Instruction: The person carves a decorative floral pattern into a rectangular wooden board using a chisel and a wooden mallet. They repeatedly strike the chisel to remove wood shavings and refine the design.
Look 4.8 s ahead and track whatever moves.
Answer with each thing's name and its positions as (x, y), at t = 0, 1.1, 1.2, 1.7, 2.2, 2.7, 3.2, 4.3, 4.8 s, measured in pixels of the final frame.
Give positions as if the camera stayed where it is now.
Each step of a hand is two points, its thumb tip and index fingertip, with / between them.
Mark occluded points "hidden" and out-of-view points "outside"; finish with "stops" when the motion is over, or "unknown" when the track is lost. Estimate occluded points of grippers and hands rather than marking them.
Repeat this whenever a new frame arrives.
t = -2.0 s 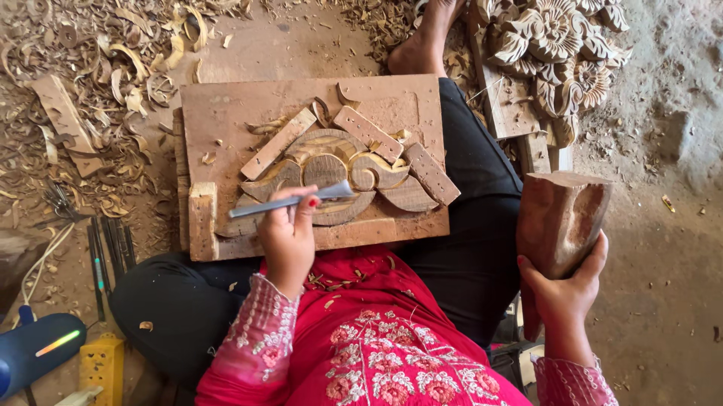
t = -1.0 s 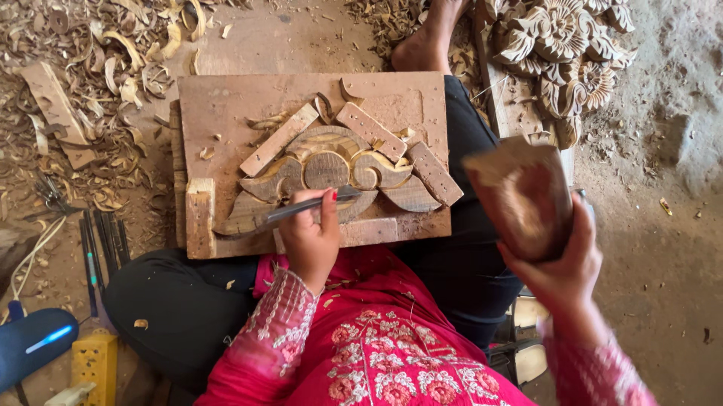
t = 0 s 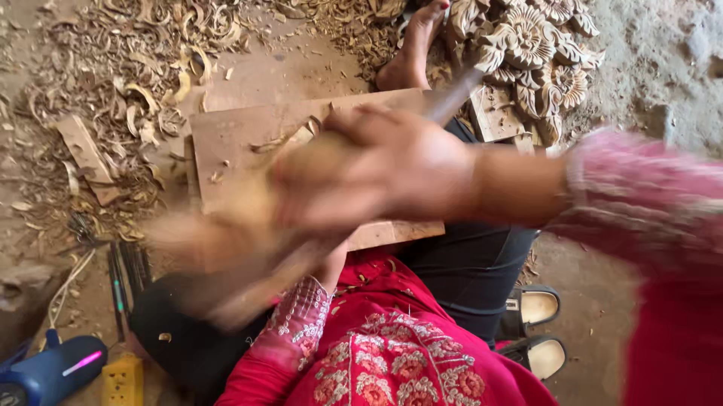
metal chisel: hidden (314, 245) (326, 248) (336, 248) (347, 230) hidden hidden hidden (288, 182)
wooden mallet: (282, 220) (419, 199) (422, 199) (420, 196) (426, 176) (408, 223) (417, 222) (418, 252) (489, 223)
left hand: (335, 208)/(328, 199) (331, 226)/(325, 224) (344, 235)/(333, 233) (355, 232)/(339, 232) (357, 220)/(350, 215) (358, 220)/(357, 211) (357, 227)/(345, 212) (369, 199)/(370, 197) (306, 184)/(302, 185)
right hand: (344, 196)/(273, 232) (432, 244)/(448, 179) (433, 244)/(447, 179) (432, 243)/(446, 175) (438, 222)/(468, 147) (442, 238)/(412, 246) (458, 248)/(467, 217) (468, 311)/(446, 226) (486, 272)/(526, 195)

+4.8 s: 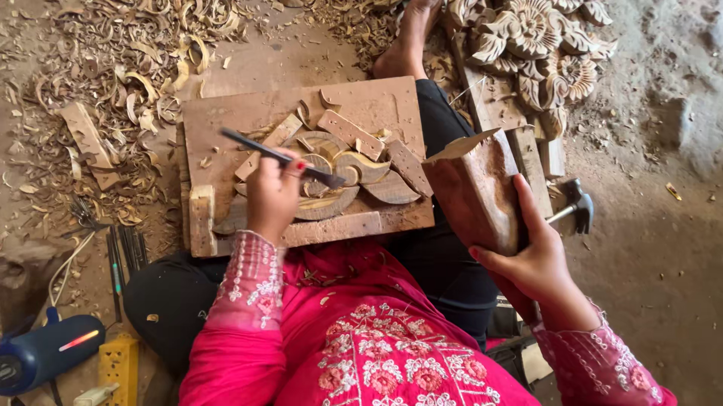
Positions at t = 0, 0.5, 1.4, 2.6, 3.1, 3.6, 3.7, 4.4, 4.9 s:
metal chisel: (282, 157) (403, 215) (398, 208) (387, 220) (386, 216) (385, 220) (385, 218) (311, 212) (265, 209)
wooden mallet: (480, 203) (491, 203) (516, 206) (476, 270) (467, 267) (558, 329) (493, 287) (440, 255) (450, 222)
left hand: (299, 159)/(296, 161) (397, 215)/(393, 206) (426, 229)/(416, 219) (409, 238)/(397, 224) (412, 240)/(401, 225) (399, 241)/(387, 229) (401, 241)/(388, 228) (402, 226)/(395, 221) (353, 227)/(348, 206)
right hand: (475, 253)/(518, 176) (479, 250)/(531, 182) (494, 251)/(561, 190) (462, 326)/(501, 253) (451, 326)/(491, 256) (450, 335)/(490, 263) (450, 333)/(489, 259) (448, 308)/(493, 232) (439, 267)/(482, 207)

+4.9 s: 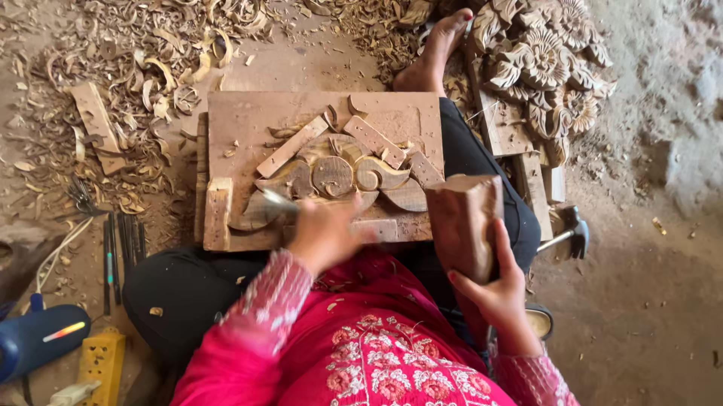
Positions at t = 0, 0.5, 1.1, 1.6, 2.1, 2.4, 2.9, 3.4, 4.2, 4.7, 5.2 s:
metal chisel: (285, 203) (307, 190) (354, 213) (353, 219) (351, 204) (311, 199) (303, 198) (277, 194) (292, 141) (294, 141) (306, 150)
wooden mallet: (467, 231) (436, 204) (451, 211) (370, 323) (499, 232) (516, 220) (488, 218) (462, 206) (421, 195) (423, 195) (420, 144)
left hand: (372, 229)/(367, 207) (323, 189)/(319, 184) (365, 203)/(355, 199) (364, 212)/(356, 212) (346, 213)/(343, 208) (324, 196)/(318, 192) (318, 193)/(311, 187) (296, 193)/(296, 188) (307, 159)/(297, 153) (310, 157)/(299, 148) (316, 167)/(308, 166)
right hand: (453, 275)/(499, 219) (433, 253)/(462, 190) (450, 263)/(486, 198) (403, 360)/(373, 330) (480, 282)/(532, 234) (491, 264)/(552, 217) (475, 262)/(523, 212) (454, 251)/(493, 193) (422, 245)/(456, 177) (423, 243)/(455, 176) (421, 201)/(445, 129)

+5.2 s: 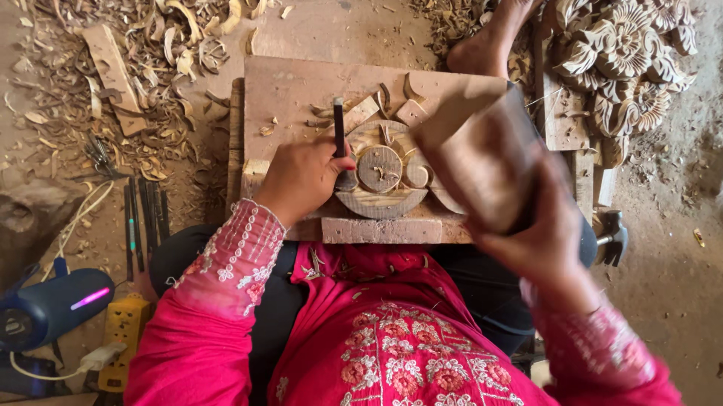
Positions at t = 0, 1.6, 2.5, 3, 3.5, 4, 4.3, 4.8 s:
metal chisel: (340, 142) (298, 162) (323, 161) (304, 173) (286, 184) (305, 173) (307, 178) (309, 184)
wooden mallet: (483, 160) (451, 128) (495, 58) (359, 125) (458, 140) (449, 136) (366, 108) (289, 127)
left hand: (350, 162)/(341, 160) (322, 164)/(311, 161) (346, 166)/(334, 168) (354, 183)/(351, 179) (309, 177)/(305, 172) (332, 168)/(325, 164) (344, 175)/(336, 162) (346, 179)/(340, 163)
right hand: (471, 221)/(522, 151) (472, 175)/(522, 110) (383, 140)/(366, 38) (414, 153)/(386, 86) (459, 203)/(510, 120) (453, 202)/(509, 112) (417, 146)/(412, 107) (382, 146)/(321, 136)

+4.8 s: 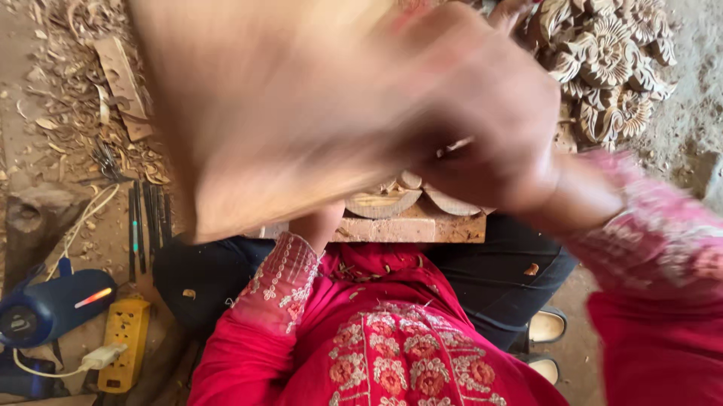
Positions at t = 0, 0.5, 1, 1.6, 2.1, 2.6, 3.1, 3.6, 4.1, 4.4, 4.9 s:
metal chisel: (309, 181) (310, 187) (313, 205) hidden hidden (254, 105) (304, 197) (330, 114) (336, 115) (340, 111) (348, 96)
wooden mallet: (294, 107) (422, 108) (471, 184) (356, 155) (296, 161) (448, 110) (449, 204) (449, 201) (461, 176) (422, 32) outside
left hand: (344, 177)/(338, 163) (335, 176)/(334, 172) (330, 189)/(319, 188) (340, 155)/(327, 142) (346, 147)/(338, 126) (286, 101)/(283, 106) (321, 181)/(312, 174) (349, 126)/(337, 121) (351, 127)/(346, 123) (350, 122)/(345, 116) (355, 121)/(350, 109)
right hand: (376, 130)/(322, 110) (428, 175)/(484, 97) (466, 233)/(518, 174) (396, 171)/(371, 172) (351, 175)/(326, 171) (446, 181)/(509, 95) (457, 256)/(487, 187) (456, 253)/(487, 183) (470, 216)/(509, 153) (466, 77)/outside (463, 30)/outside

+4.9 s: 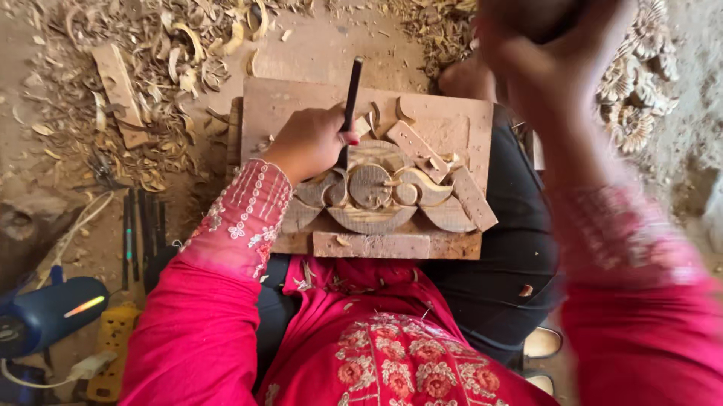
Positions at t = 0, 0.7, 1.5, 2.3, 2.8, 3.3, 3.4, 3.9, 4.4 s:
metal chisel: (349, 115) (289, 118) (396, 131) (397, 132) (397, 135) (399, 116) (408, 132) (456, 216) (401, 139)
wooden mallet: (542, 20) (469, 177) (587, 93) (491, 108) (442, 213) (443, 207) (443, 207) (456, 211) (550, 137)
left hand: (355, 139)/(351, 127) (313, 132)/(313, 132) (381, 155)/(380, 143) (371, 154)/(381, 140) (390, 149)/(391, 159) (391, 115)/(397, 135) (318, 88)/(330, 97) (445, 220)/(445, 206) (394, 138)/(400, 153)
right hand: (458, 56)/outside (465, 226)/(509, 160) (520, 150)/(575, 92) (498, 161)/(551, 95) (453, 261)/(480, 195) (451, 256)/(478, 190) (451, 255)/(480, 188) (448, 259)/(478, 195) (507, 199)/(581, 134)

